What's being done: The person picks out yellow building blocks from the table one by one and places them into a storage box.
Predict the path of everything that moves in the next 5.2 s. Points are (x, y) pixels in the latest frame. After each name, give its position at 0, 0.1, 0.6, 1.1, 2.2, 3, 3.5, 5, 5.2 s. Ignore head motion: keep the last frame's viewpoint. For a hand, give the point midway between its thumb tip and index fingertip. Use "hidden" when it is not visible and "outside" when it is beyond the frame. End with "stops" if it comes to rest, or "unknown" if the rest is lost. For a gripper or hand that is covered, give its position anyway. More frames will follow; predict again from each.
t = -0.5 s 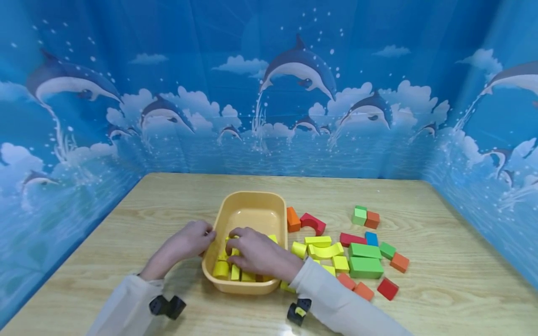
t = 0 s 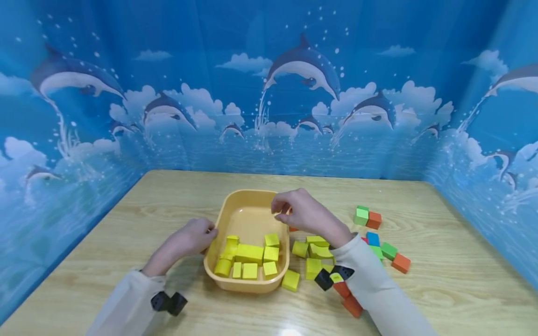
yellow cylinder block: (300, 249) (300, 249) (297, 250) (292, 218) (225, 244) (223, 243) (224, 245) stops
right hand: (272, 219) (281, 219) (299, 250) (287, 222) (230, 247) (235, 250) stops

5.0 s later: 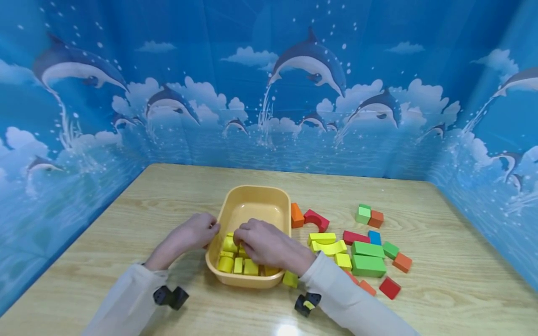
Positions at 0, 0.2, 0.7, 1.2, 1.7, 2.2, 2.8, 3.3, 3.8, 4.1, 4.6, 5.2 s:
flat yellow rectangular block: (322, 238) (322, 238) (322, 238) (325, 240) (316, 235) (286, 206) (256, 234) (257, 233) stops
right hand: (239, 245) (239, 245) (272, 217) (311, 242) (308, 232) (284, 200) (255, 234) (262, 231) (263, 226) (263, 223) (264, 225) (299, 234)

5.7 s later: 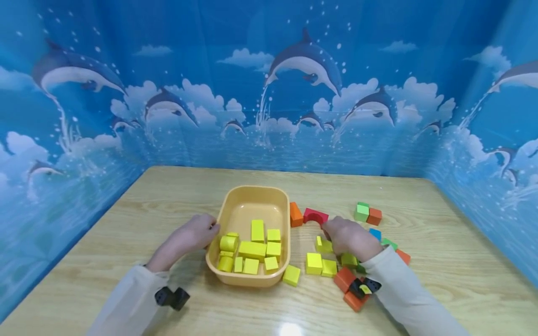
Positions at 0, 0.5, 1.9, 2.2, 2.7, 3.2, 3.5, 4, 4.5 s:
yellow wavy block: (324, 245) (311, 227) (247, 229) stops
yellow cube block: (314, 263) (314, 263) (314, 263) (314, 263) (314, 263) (311, 261) (313, 262) (304, 236) (301, 231)
right hand: (333, 247) (320, 226) (243, 231) (251, 227) (285, 226) (303, 266) (311, 268) (299, 241) (295, 234)

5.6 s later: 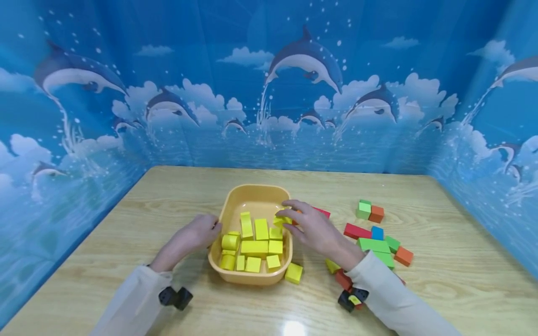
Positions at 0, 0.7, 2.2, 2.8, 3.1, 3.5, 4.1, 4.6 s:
yellow cube block: (293, 273) (293, 273) (293, 274) (299, 256) (303, 224) (288, 215) (285, 217) (286, 226)
right hand: (280, 223) (276, 223) (293, 272) (296, 263) (299, 230) (284, 217) (283, 221) (284, 226)

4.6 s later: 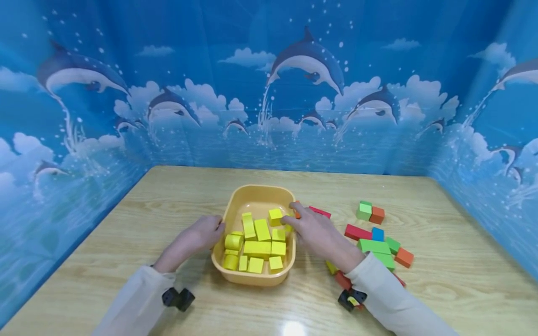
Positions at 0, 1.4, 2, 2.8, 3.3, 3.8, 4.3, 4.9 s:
small yellow block: (331, 267) (331, 267) (332, 264) (326, 254) (299, 213) (287, 224) (286, 230) (283, 233)
right hand: (285, 227) (295, 219) (324, 264) (313, 246) (293, 217) (282, 230) (284, 231) (304, 227)

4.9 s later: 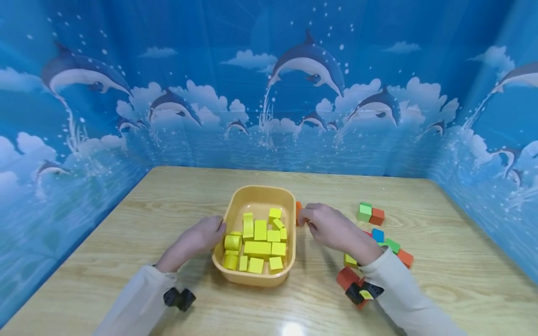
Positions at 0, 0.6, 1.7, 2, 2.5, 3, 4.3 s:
yellow square block: (351, 260) (353, 263) hidden hidden (315, 225) (303, 206) (284, 219)
right hand: (305, 227) (342, 253) (328, 251) (327, 247) (311, 224) (299, 209) (291, 214)

